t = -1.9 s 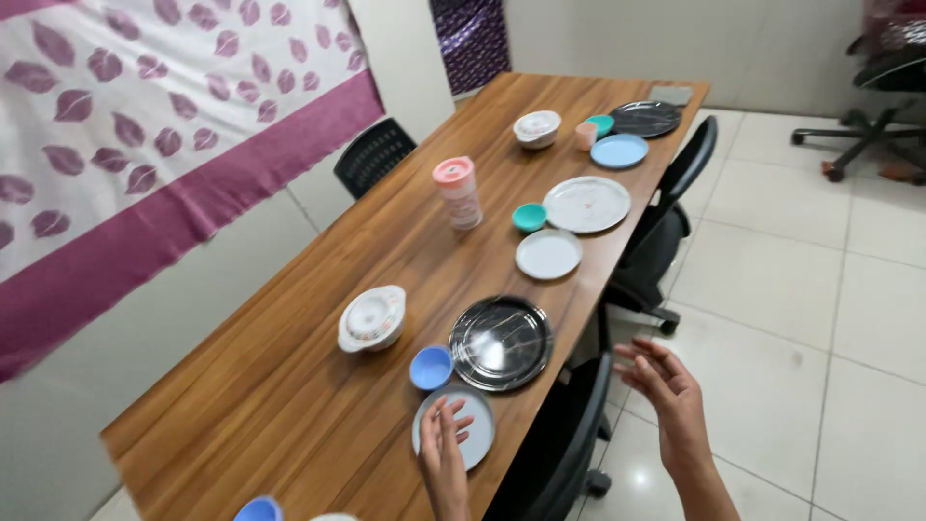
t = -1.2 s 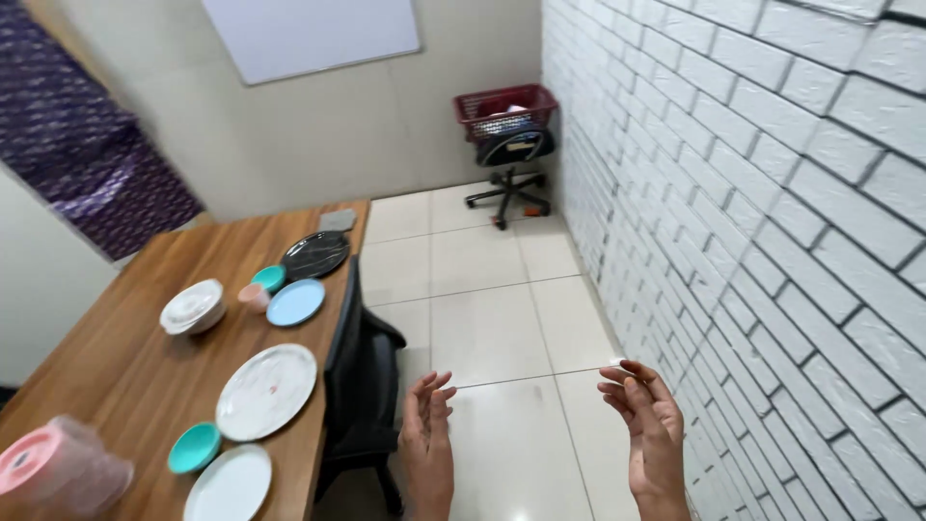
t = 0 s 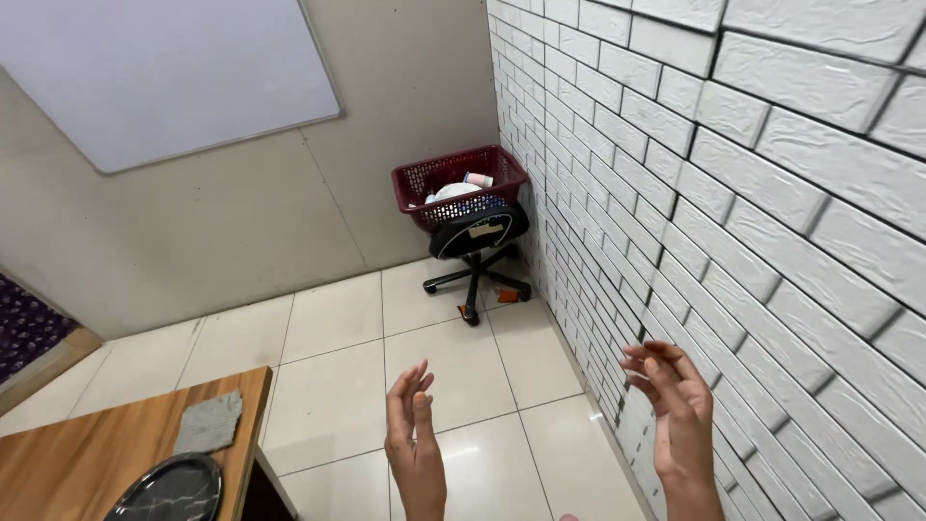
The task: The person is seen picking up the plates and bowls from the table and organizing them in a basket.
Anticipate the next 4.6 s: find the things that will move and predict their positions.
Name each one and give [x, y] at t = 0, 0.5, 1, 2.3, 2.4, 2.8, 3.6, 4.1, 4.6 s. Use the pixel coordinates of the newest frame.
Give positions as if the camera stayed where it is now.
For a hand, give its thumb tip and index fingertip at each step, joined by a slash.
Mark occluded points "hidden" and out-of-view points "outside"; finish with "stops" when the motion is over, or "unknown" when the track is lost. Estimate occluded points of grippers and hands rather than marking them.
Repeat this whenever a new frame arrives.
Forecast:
large white marble-patterned plate: [457, 190] [457, 190] [457, 190] [457, 190] [459, 191] [456, 188] [465, 207] [450, 162] [433, 114]
left hand: [417, 389]/[417, 367] [400, 226]/[399, 224] [327, 136]/[331, 141] [417, 137]/[416, 145] [416, 139]/[413, 147] [414, 153]/[412, 161] [420, 155]/[417, 163] [423, 146]/[420, 155] [396, 164]/[388, 171]
right hand: [650, 370]/[645, 356] [534, 185]/[534, 182] [443, 133]/[444, 130] [456, 195]/[460, 195] [456, 197]/[461, 194] [459, 197]/[460, 189] [480, 208]/[490, 206] [458, 167]/[462, 170] [443, 124]/[447, 124]

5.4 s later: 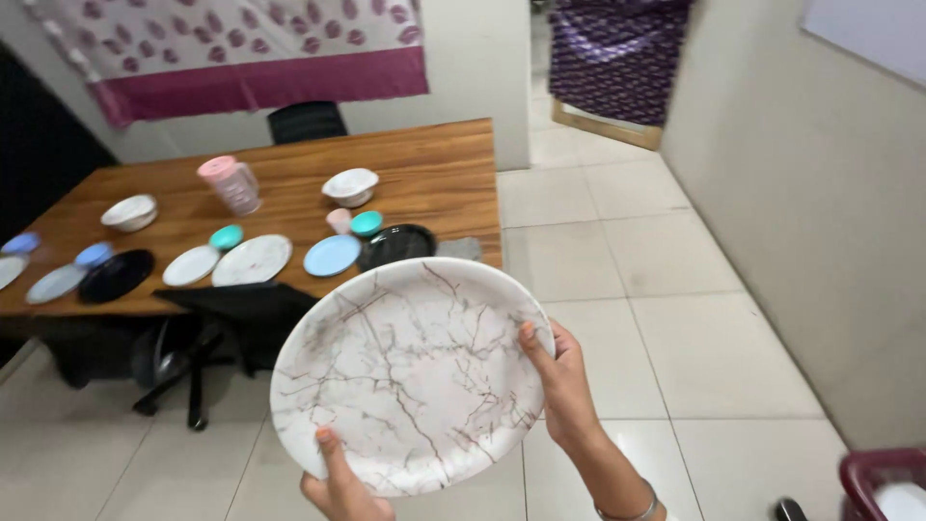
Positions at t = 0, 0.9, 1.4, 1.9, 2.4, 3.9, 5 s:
large white marble-patterned plate: [412, 376] [69, 324] [9, 355] outside outside outside outside
left hand: [323, 427]/[330, 413] outside outside outside outside outside outside
right hand: [524, 324]/[508, 323] [136, 256]/[139, 257] [51, 284]/[54, 287] outside outside outside outside

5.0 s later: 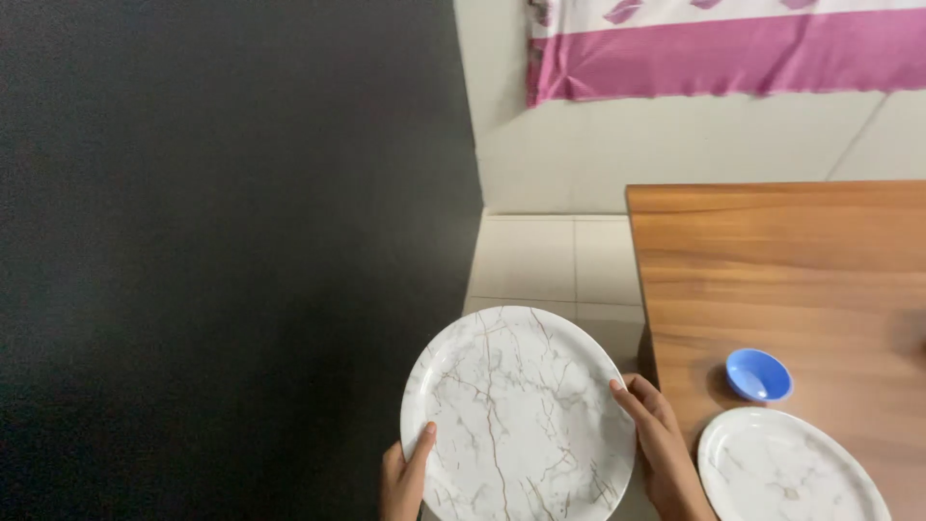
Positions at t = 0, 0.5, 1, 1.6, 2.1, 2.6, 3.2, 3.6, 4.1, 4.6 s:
large white marble-patterned plate: [518, 420] [626, 313] [768, 234] [832, 186] [794, 185] [787, 232] [742, 252] [741, 244] [742, 239] [752, 245]
left hand: [428, 425]/[435, 450] [556, 325]/[558, 321] [702, 215]/[693, 232] [781, 152]/[772, 166] [762, 158]/[757, 171] [763, 206]/[773, 211] [716, 226]/[720, 224] [711, 223]/[711, 217] [714, 220]/[711, 220] [704, 220]/[709, 213]
right hand: [617, 384]/[610, 394] [725, 284]/[723, 287] [867, 220]/[856, 225] [913, 189]/[918, 198] [855, 191]/[842, 198] [834, 245]/[824, 254] [755, 276]/[771, 286] [758, 267]/[776, 272] [762, 256]/[779, 265] [754, 265]/[774, 274]

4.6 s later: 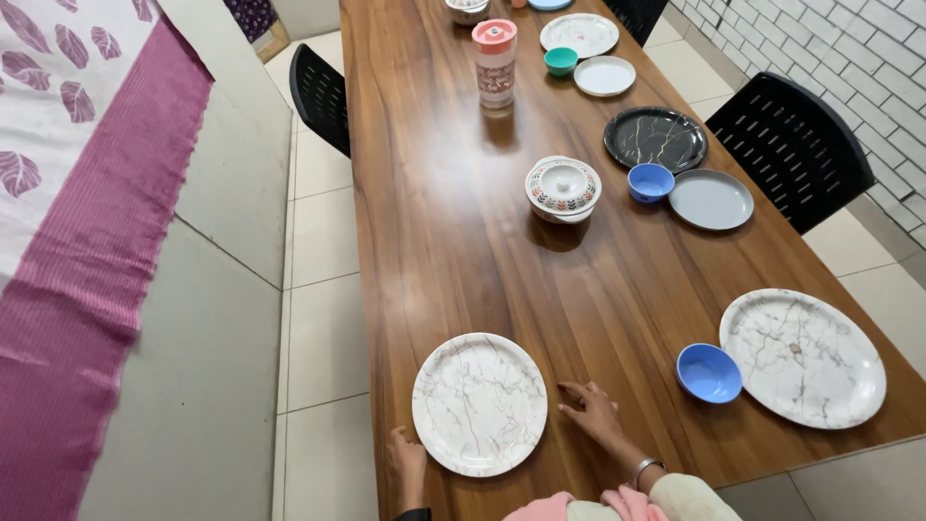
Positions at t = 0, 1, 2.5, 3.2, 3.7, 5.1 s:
left hand: [422, 440]/[402, 429] [647, 329]/[660, 312] outside outside outside outside
right hand: [558, 406]/[561, 383] [864, 342]/[854, 330] outside outside outside outside

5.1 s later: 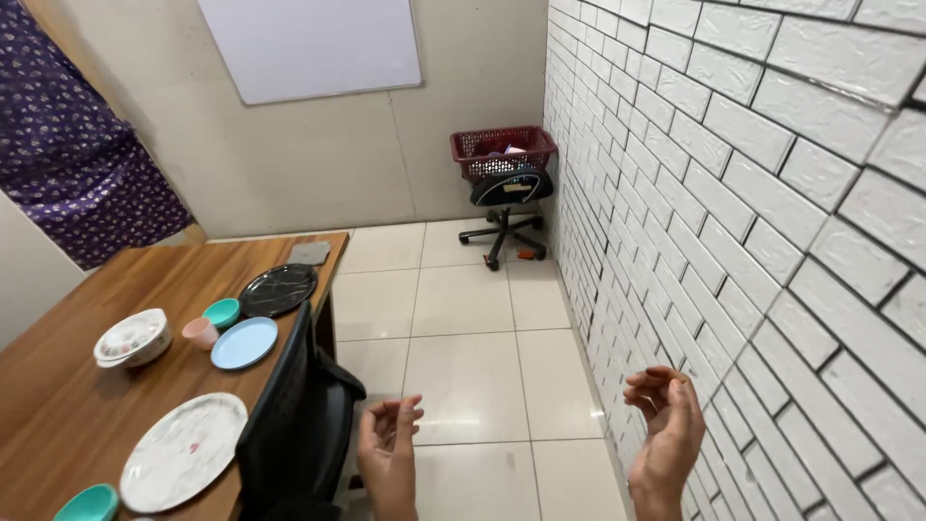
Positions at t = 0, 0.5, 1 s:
left hand: [405, 393]/[406, 398] [487, 237]/[482, 239] [452, 140]/[450, 143]
right hand: [675, 382]/[650, 370] [649, 231]/[626, 235] [589, 127]/[574, 135]

